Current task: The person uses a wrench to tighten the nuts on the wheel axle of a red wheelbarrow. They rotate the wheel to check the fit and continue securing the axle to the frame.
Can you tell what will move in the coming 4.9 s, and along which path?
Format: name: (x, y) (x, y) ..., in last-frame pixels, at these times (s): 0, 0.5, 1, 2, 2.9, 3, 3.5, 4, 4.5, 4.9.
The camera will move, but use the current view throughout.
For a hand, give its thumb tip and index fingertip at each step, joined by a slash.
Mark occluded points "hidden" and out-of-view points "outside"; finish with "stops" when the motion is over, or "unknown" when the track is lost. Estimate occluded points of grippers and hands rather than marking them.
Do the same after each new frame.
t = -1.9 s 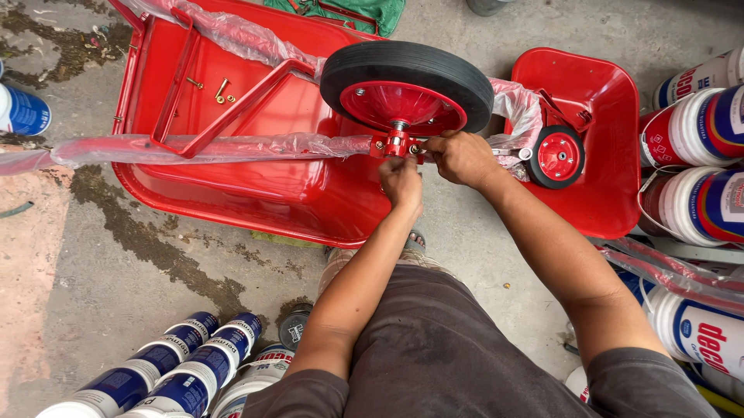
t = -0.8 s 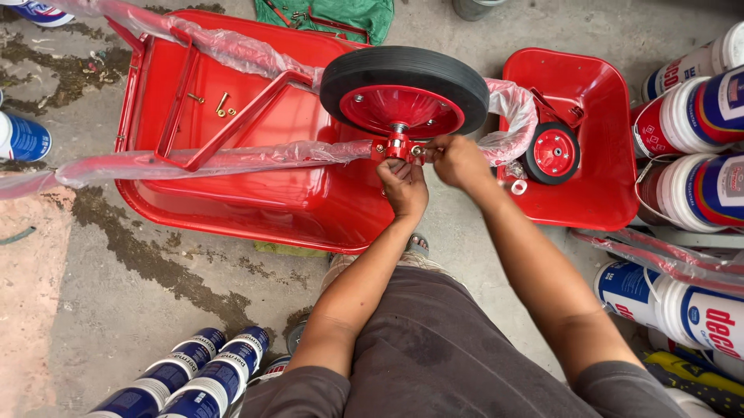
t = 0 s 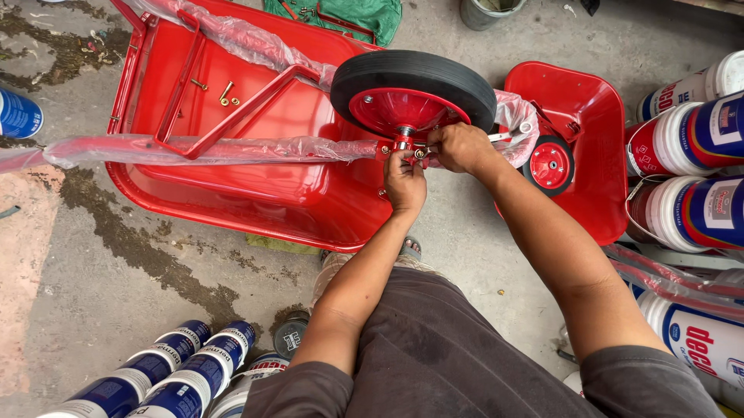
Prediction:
silver combination wrench: (474, 142) (465, 180) (468, 160) (467, 173) (470, 151) (471, 159) (467, 170) (467, 168) (454, 183) (468, 153)
right hand: (440, 153)/(428, 151) (430, 162)/(427, 161) (431, 152)/(426, 151) (428, 160)/(426, 159) (431, 153)/(426, 151) (431, 155)/(427, 153) (431, 158)/(426, 157) (428, 157)/(425, 157) (426, 164)/(423, 165) (428, 150)/(421, 148)

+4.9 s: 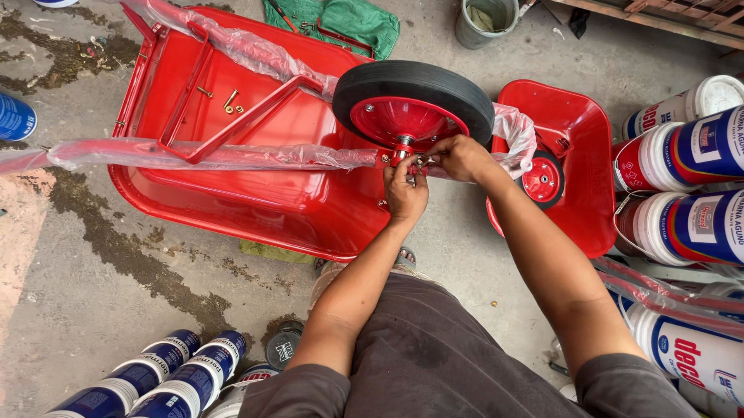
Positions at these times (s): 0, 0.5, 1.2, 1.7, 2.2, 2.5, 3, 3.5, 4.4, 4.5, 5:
silver combination wrench: (471, 160) (472, 151) (472, 151) (463, 190) (473, 159) (466, 182) (472, 167) (475, 160) (462, 188) (468, 178) (472, 167)
left hand: (418, 174)/(416, 158) (419, 175)/(417, 159) (412, 169)/(416, 158) (412, 169)/(414, 154) (411, 171)/(414, 156) (411, 169)/(413, 154) (422, 181)/(414, 161) (422, 170)/(409, 176) (412, 145)/(419, 157) (407, 141)/(415, 155) (407, 140)/(412, 156)
right hand: (432, 157)/(424, 155) (435, 158)/(428, 161) (436, 159)/(435, 163) (430, 173)/(425, 165) (435, 160)/(425, 161) stops

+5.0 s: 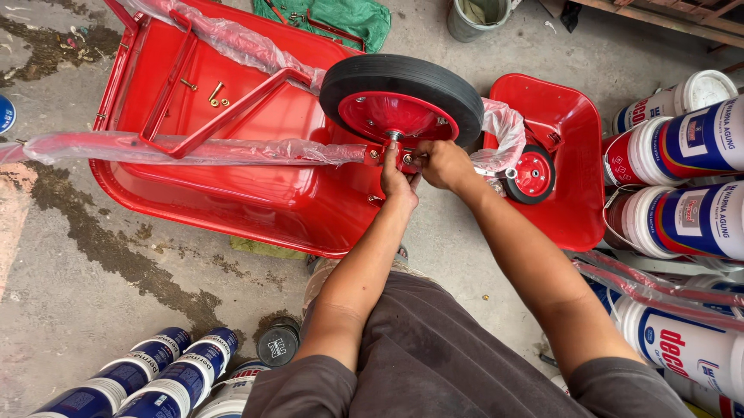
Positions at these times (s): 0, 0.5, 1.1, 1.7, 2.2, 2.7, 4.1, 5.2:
silver combination wrench: (459, 166) (457, 177) (455, 175) (459, 153) (456, 172) (454, 181) (389, 192) (380, 193)
left hand: (394, 139)/(399, 154) (393, 138)/(400, 152) (396, 138)/(400, 153) (382, 127)/(395, 153) (384, 134)/(397, 153) (386, 132)/(400, 152) (373, 137)/(374, 157) (372, 129)/(375, 158)
right hand: (417, 162)/(414, 159) (419, 165)/(413, 158) (414, 163)/(411, 159) (417, 158)/(412, 156) (415, 163)/(413, 158) (416, 164)/(414, 158) (383, 179)/(382, 178) (377, 159)/(374, 163)

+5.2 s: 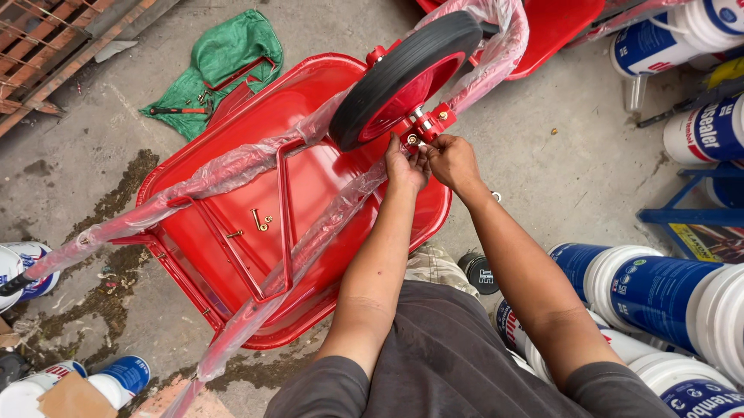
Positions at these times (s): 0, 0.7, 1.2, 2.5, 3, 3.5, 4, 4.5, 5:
silver combination wrench: (455, 168) (455, 162) (444, 172) (441, 171) (456, 163) (434, 176) (458, 158) (434, 179) (459, 156)
right hand: (425, 148)/(425, 153) (422, 148)/(432, 156) (425, 153)/(424, 162) (425, 156)/(424, 160) (429, 148)/(428, 153) (421, 158)/(420, 167) (431, 145)/(431, 150) (420, 159)/(419, 167) (429, 147)/(429, 152)

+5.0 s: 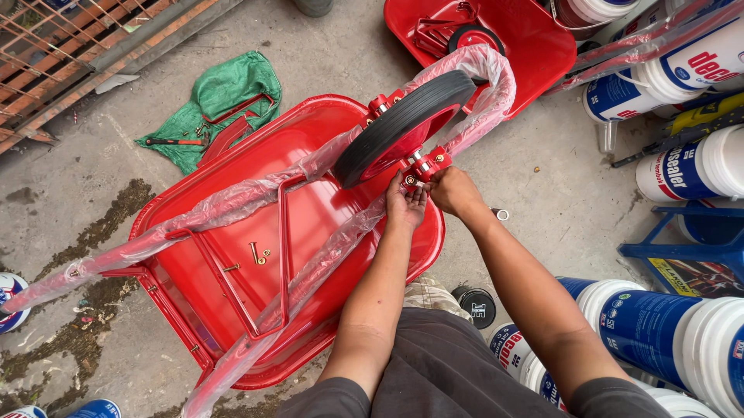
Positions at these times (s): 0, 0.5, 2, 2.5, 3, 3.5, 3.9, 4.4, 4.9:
silver combination wrench: (457, 197) (439, 211) (436, 216) (443, 211) (456, 222) (473, 224) (485, 224) (471, 203) (480, 209)
left hand: (399, 168)/(408, 183) (400, 168)/(407, 183) (397, 168)/(407, 183) (409, 186)/(414, 197) (414, 198)/(413, 206) (431, 199)/(427, 206) (451, 195)/(433, 189) (440, 193)/(430, 193) (434, 215)/(428, 217)
right hand: (429, 189)/(428, 193) (425, 195)/(425, 203) (423, 195)/(420, 206) (428, 199)/(427, 205) (440, 205)/(438, 211) (458, 207)/(457, 213) (468, 206)/(467, 211) (462, 203)/(460, 201) (472, 212)/(465, 205)

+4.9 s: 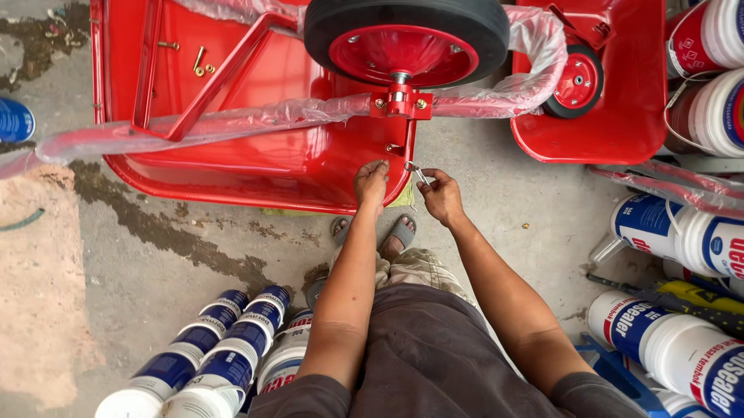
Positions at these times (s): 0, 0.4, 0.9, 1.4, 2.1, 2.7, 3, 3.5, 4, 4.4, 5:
silver combination wrench: (429, 189) (419, 184) (415, 178) (411, 169) (408, 174) (410, 175) (402, 172) (397, 174) (407, 170) (410, 171) (390, 176)
left hand: (387, 161)/(383, 160) (392, 169)/(388, 168) (397, 164)/(392, 163) (401, 150)/(396, 148) (394, 157)/(390, 149) (403, 156)/(395, 145) (399, 156)/(392, 145) stops
right hand: (420, 185)/(420, 175) (409, 179)/(409, 170) (406, 171)/(407, 164) (404, 160)/(405, 157) (401, 163)/(403, 159) (400, 160)/(401, 153) (398, 160)/(397, 153) (396, 159)/(397, 155) (403, 161)/(403, 156) (403, 160)/(401, 159) (396, 165)/(392, 167)

